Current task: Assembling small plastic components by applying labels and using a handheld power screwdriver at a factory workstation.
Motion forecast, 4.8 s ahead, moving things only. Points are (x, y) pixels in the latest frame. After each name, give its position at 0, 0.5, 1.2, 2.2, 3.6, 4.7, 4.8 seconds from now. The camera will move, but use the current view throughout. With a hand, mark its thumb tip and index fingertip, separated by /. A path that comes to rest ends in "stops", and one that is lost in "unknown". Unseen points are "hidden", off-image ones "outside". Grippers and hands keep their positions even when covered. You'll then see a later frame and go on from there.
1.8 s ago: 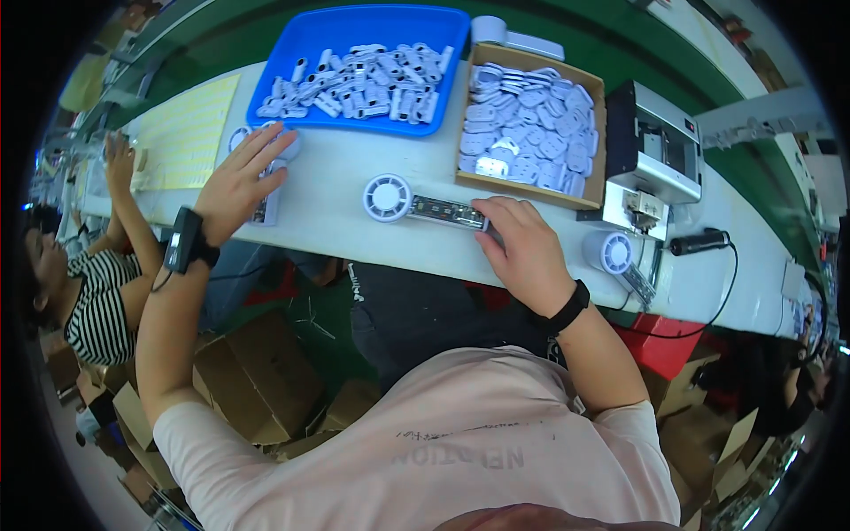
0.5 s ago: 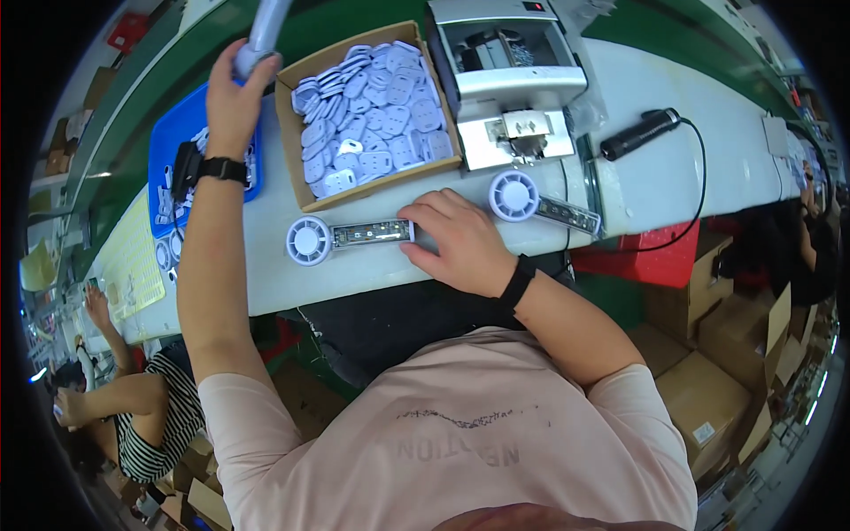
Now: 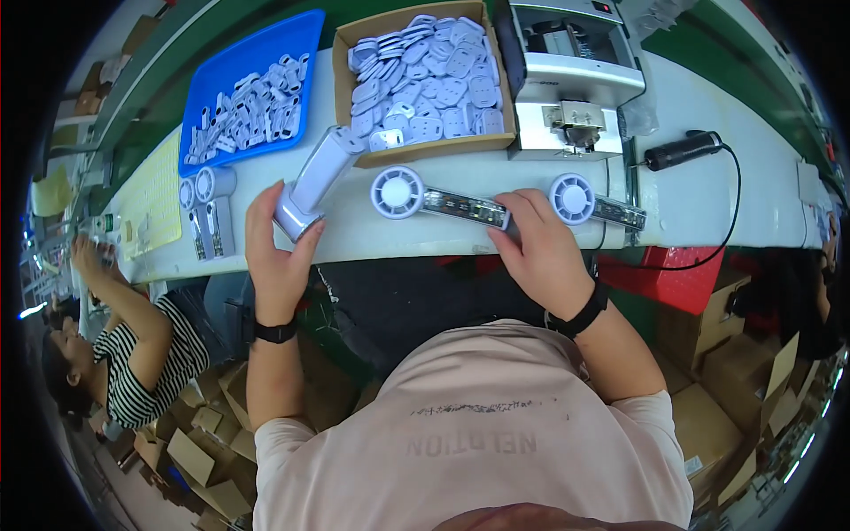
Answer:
lavender handheld fan: (438, 202) (437, 199) (455, 195) (416, 205) (402, 220) (420, 242) (425, 245)
lavender handheld fan: (595, 206) (595, 206) (563, 201) (573, 199) stops
lavender handheld fan: (316, 179) (296, 188) stops
small lavender button panel: hidden hidden hidden (260, 121) (418, 214) hidden hidden
left hand: (317, 221)/(285, 181) (299, 220)/(271, 190) (426, 229)/(441, 187) (275, 125)/(269, 116) (403, 224)/(408, 202) (423, 259)/(418, 228) (423, 263)/(420, 227)
right hand: (498, 234)/(498, 201) (531, 270)/(539, 227) (603, 228)/(608, 195) (504, 251)/(499, 210) (443, 229)/(453, 228) (453, 261)/(445, 226) (452, 262)/(443, 224)

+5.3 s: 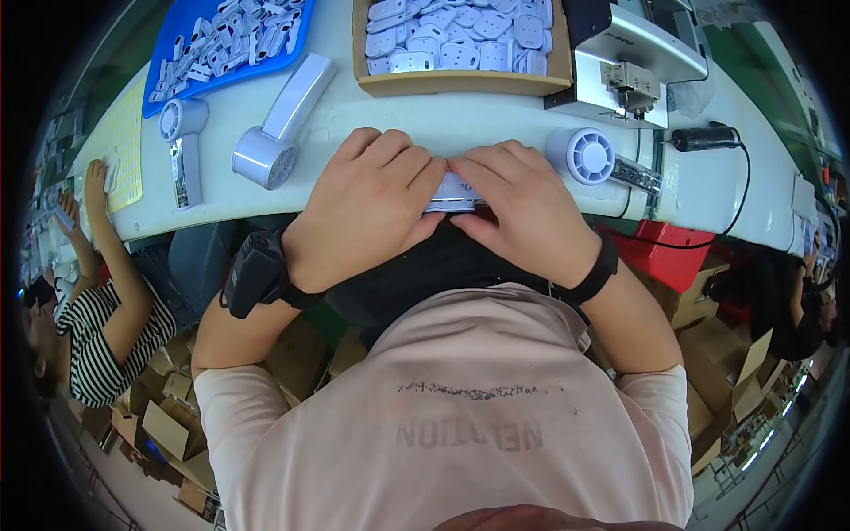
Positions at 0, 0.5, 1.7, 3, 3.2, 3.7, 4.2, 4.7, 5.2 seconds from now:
lavender handheld fan: (446, 194) (439, 187) (132, 205) hidden hidden (164, 162) stops
lavender handheld fan: (607, 163) (607, 163) (607, 163) (468, 156) (474, 154) (474, 154) (456, 154) (463, 164) (478, 157)
small lavender button panel: hidden hidden hidden hidden (246, 35) (408, 119) (480, 156) stops
left hand: (432, 217)/(440, 172) (437, 211)/(439, 168) (158, 189)/(154, 187) (278, 37)/(268, 32) (255, 38)/(241, 37) (386, 129)/(355, 75) (454, 171)/(467, 125) (466, 176)/(474, 147) (463, 176)/(474, 149)
right hand: (469, 217)/(460, 170) (471, 210)/(461, 162) (513, 212)/(520, 157) (545, 183)/(548, 140) (582, 177)/(590, 141) (523, 192)/(528, 148) (512, 175)/(509, 154) (505, 174)/(501, 152) (502, 177)/(500, 155)

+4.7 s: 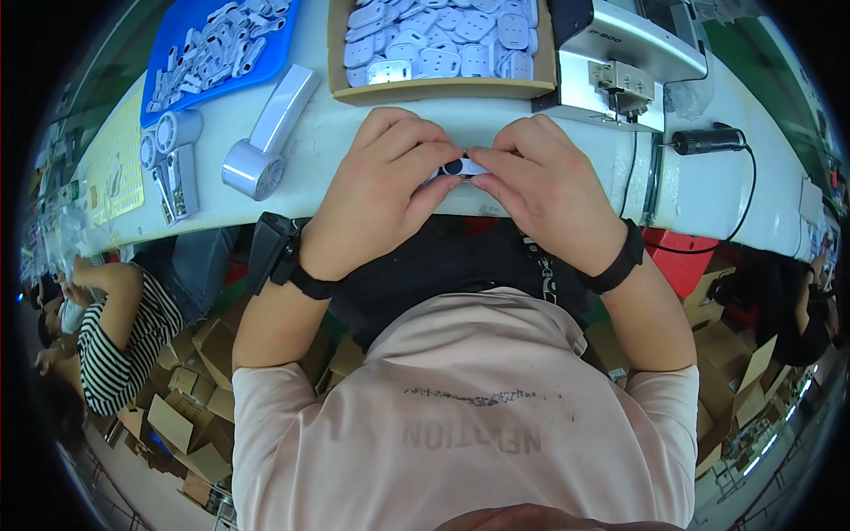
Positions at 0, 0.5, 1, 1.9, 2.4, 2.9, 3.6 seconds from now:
lavender handheld fan: (448, 173) (464, 163) (475, 169) (474, 202) (472, 199) (478, 188) (377, 210)
small lavender button panel: (458, 167) (462, 165) (470, 172) (469, 222) (464, 220) (464, 210) (416, 194)
left hand: (452, 183)/(459, 154) (449, 183)/(458, 157) (449, 189)/(460, 169) (453, 227)/(464, 180) (456, 228)/(466, 176) (451, 219)/(471, 169) (368, 210)/(383, 166)
right hand: (492, 182)/(487, 159) (490, 184)/(486, 162) (490, 190)/(492, 160) (490, 226)/(478, 178) (490, 224)/(478, 174) (493, 211)/(481, 163) (491, 198)/(478, 140)

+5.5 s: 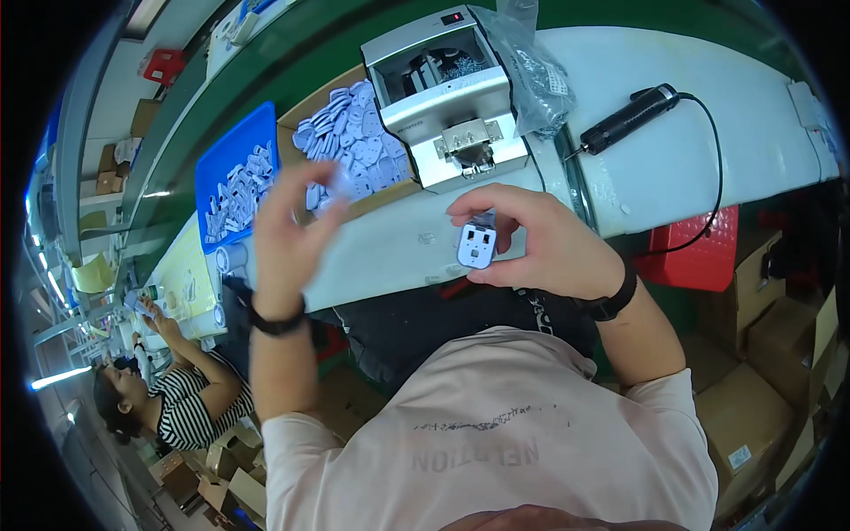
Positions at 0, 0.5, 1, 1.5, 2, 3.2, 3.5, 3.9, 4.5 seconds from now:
lavender handheld fan: (479, 236) (456, 234) (458, 230) (432, 240) (440, 244) (434, 255) (441, 254) (438, 252) (448, 255)
black electric screwdriver: (627, 119) (627, 119) (627, 119) (662, 139) (636, 160) (508, 108) (395, 274) (294, 283) (317, 282)
lavender plastic end cap: (340, 183) (453, 229) (443, 241) (410, 241) (426, 252) (446, 253) (456, 249) (455, 245) (468, 250)
left hand: (345, 201)/(338, 170) (442, 255)/(452, 234) (454, 260)/(440, 245) (421, 253)/(413, 242) (440, 262)/(420, 249) (464, 262)/(434, 252) (475, 262)/(451, 227) (474, 258)/(448, 223) (486, 273)/(454, 231)
right hand: (480, 280)/(464, 224) (446, 246)/(449, 200) (640, 109)/(641, 139) (616, 139)/(651, 122) (563, 167)/(598, 106) (464, 129)/(470, 77) (457, 421)/(240, 114) (251, 361)/(188, 198) (321, 376)/(243, 267)

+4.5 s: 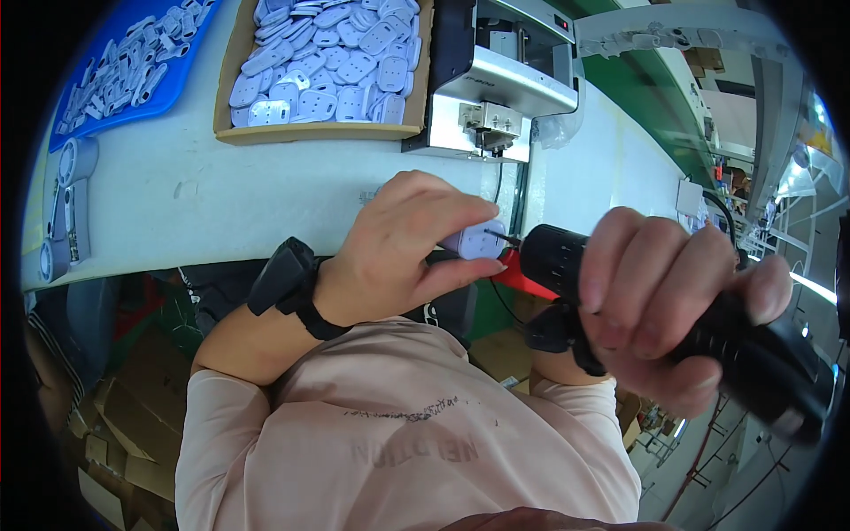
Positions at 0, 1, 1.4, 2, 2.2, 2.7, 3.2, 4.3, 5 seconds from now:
lavender handheld fan: (465, 240) (465, 227) (464, 227) (464, 217) (463, 225) (442, 221) (457, 224) (304, 202) (346, 199)
black electric screwdriver: (671, 312) (678, 311) (688, 310) (666, 317) (676, 297) (642, 144) (680, 296) (585, 175) (568, 173)
lavender plastic end cap: (482, 240) (481, 232) (480, 230) (481, 218) (484, 225) (467, 220) (478, 227) (227, 212) (270, 208)
left hand: (486, 267)/(485, 218) (484, 257)/(490, 217) (482, 253)/(491, 211) (487, 252)/(496, 223) (487, 252)/(497, 210) (476, 249)/(483, 191) (483, 250)/(495, 201) (255, 230)/(248, 193) (146, 77)/(141, 56)
right hand: (706, 400)/(771, 320) (746, 400)/(808, 314) (749, 382)/(802, 283) (705, 394)/(762, 297) (734, 351)/(774, 282) (577, 117)/(619, 87) (745, 398)/(823, 280) (608, 170)/(593, 165) (489, 223)/(500, 195)

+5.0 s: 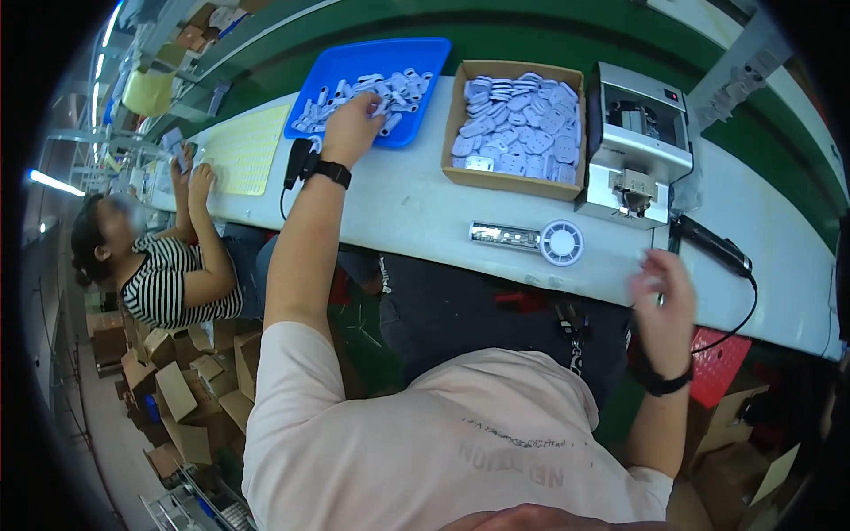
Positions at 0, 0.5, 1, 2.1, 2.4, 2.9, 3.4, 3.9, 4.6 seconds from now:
lavender handheld fan: (529, 239) (572, 255) (560, 259) (551, 259) (552, 273) (555, 273) (562, 276) (408, 218) (328, 162)
small lavender button panel: (377, 106) (462, 213) (557, 255) (557, 260) (554, 280) (558, 280) (477, 248) (400, 220) (324, 170)
lavender plastic end cap: (471, 231) (517, 241) hidden hidden hidden hidden hidden hidden hidden
left hand: (381, 119)/(375, 102) (464, 224)/(475, 195) (549, 270)/(552, 252) (548, 266)/(558, 234) (541, 284)/(557, 251) (543, 284)/(558, 252) (543, 285)/(559, 252) (396, 245)/(384, 223) (329, 184)/(313, 177)
right hand: (636, 277)/(647, 254) (602, 287)/(616, 239) (576, 273)/(576, 249) (575, 277)/(575, 258) (564, 290)/(570, 257) (566, 289)/(571, 258) (570, 289)/(572, 254) (632, 276)/(638, 254) (630, 252)/(631, 252)

